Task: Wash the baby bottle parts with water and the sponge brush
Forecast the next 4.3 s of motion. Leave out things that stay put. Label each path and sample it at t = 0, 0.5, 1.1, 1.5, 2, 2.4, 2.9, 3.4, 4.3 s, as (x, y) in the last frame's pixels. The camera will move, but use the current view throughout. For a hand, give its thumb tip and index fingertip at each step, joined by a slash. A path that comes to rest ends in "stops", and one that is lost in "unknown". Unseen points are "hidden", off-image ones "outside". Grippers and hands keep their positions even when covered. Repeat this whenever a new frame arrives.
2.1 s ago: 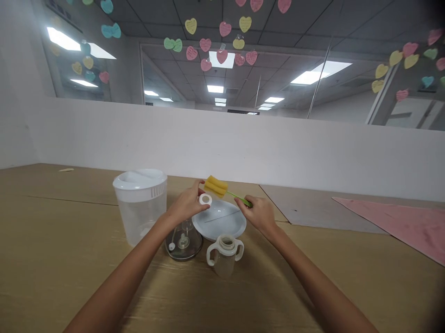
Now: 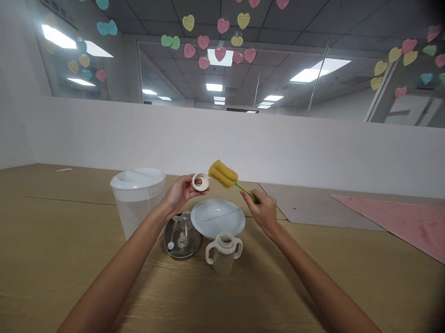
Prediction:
yellow sponge brush with green handle: (236, 183) (231, 186) (232, 187) (234, 186) (247, 178) (226, 192) (223, 199) (220, 201) hidden
white screw collar ring: (200, 182) (182, 218) (182, 241) stops
baby bottle with two white handles: (223, 254) (223, 254) (223, 254) (223, 254) (221, 216) (193, 188) (196, 193) (199, 193) (218, 213)
left hand: (194, 177)/(204, 177) (189, 216)/(183, 217) (194, 226)/(189, 227) (236, 251)/(236, 228) (223, 227)/(228, 202) (202, 194)/(201, 176) (203, 203)/(215, 190) (209, 201)/(221, 195) (224, 211)/(223, 183)
right hand: (242, 193)/(248, 204) (241, 194)/(249, 202) (240, 194)/(248, 203) (242, 194)/(250, 203) (258, 191)/(253, 191) (247, 198)/(241, 199) (240, 205)/(239, 210) (241, 205)/(240, 211) unknown

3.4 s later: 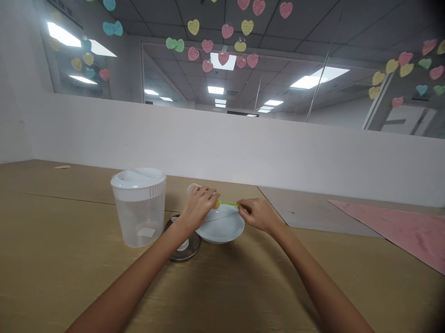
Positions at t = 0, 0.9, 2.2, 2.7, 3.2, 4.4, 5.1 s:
yellow sponge brush with green handle: (223, 203) hidden (251, 235) stops
baby bottle with two white handles: (200, 195) (219, 215) (225, 261) stops
thin wire straw brush: (221, 218) hidden (228, 221) (237, 213) hidden hidden hidden
clear straw with disc and white weight: (173, 239) (173, 239) (173, 239) (189, 213) (213, 207) (210, 209) (216, 209)
left hand: (209, 203)/(221, 198) (225, 214)/(224, 185) unknown

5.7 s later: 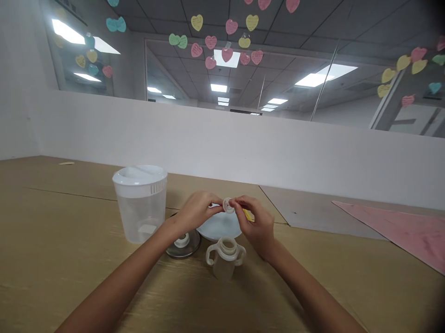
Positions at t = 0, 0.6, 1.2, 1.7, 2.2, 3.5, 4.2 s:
thin wire straw brush: (230, 204) (225, 205) (235, 203) (244, 201) (277, 187) hidden (228, 216)
clear straw with disc and white weight: (227, 205) (221, 209) (226, 204) (232, 209) (224, 211) (235, 212) (229, 256)
left hand: (228, 208)/(228, 212) (225, 211)/(223, 215) (228, 208)/(230, 210) (232, 212)/(234, 214) (222, 211)/(223, 210) (237, 212)/(241, 213) (206, 222)/(214, 221)
right hand: (238, 205)/(235, 200) (236, 203)/(229, 194) (233, 201)/(230, 202) (258, 193)/(257, 195) (297, 186)/(293, 188) (242, 211)/(244, 213) (243, 214)/(243, 216)

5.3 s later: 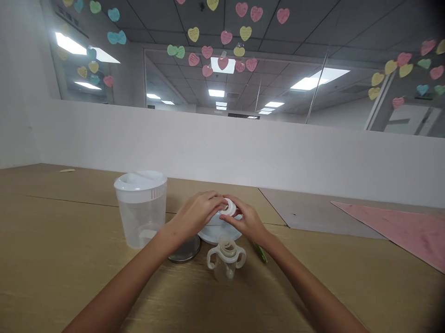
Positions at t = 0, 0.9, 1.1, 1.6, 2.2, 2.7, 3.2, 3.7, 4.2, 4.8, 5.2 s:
white screw collar ring: (228, 208) (232, 212) (232, 214) (232, 212) (233, 213) (234, 207) (237, 207) (229, 229) (226, 242) stops
clear silicone nipple: (223, 206) (223, 210) (224, 212) (225, 210) (227, 214) (228, 207) (227, 204) (228, 223) (225, 233) stops
left hand: (223, 207)/(228, 207) (225, 213)/(224, 209) (224, 214)/(222, 213) (225, 215)/(220, 212) (226, 216)/(228, 215) (228, 211)/(229, 207) (227, 221)/(229, 198) (226, 261)/(234, 230) (224, 260)/(229, 231) (226, 259)/(224, 241) (225, 260)/(226, 240)
right hand: (222, 217)/(221, 198) (222, 221)/(228, 205) (223, 223)/(229, 208) (222, 222)/(228, 206) (228, 230)/(224, 206) (228, 224)/(227, 199) (228, 220)/(230, 202) (226, 233)/(225, 222) (228, 240)/(223, 237) (218, 233)/(237, 237) (225, 231)/(227, 233)

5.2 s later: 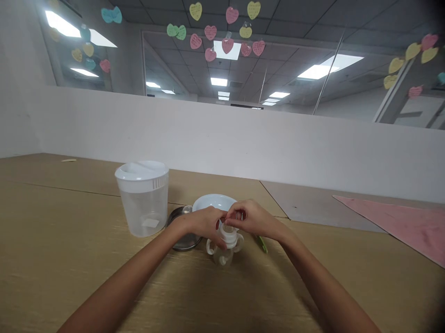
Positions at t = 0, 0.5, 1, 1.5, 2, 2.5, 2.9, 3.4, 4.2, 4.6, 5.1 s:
clear dome bottle cap: (188, 210) (188, 210) (188, 210) (188, 210) (196, 206) (206, 200) (215, 196) (227, 223) stops
right hand: (227, 222)/(229, 224) (226, 222)/(228, 224) (229, 236)/(229, 228) (223, 238)/(233, 232) (218, 236)/(230, 231) (218, 237)/(235, 232) (230, 217)/(229, 207) (233, 241)/(233, 222) (233, 241)/(227, 219) stops

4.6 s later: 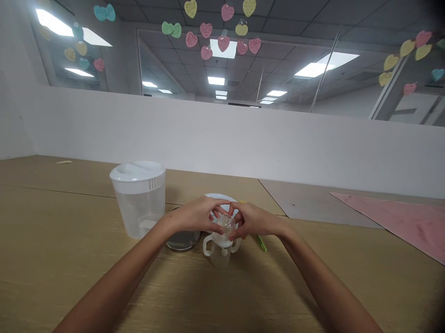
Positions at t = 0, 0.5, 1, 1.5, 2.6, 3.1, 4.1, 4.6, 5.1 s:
left hand: (225, 234)/(238, 204) (225, 233)/(238, 207) (225, 236)/(237, 213) (228, 238)/(234, 219) (227, 239)/(231, 221) (228, 242)/(232, 221) (221, 251)/(230, 229) (221, 252)/(226, 232) (221, 252)/(225, 233)
right hand: (230, 240)/(225, 218) (230, 242)/(224, 217) (230, 241)/(225, 218) (229, 241)/(228, 219) (229, 244)/(234, 232) (230, 244)/(232, 233) (228, 241)/(229, 223) stops

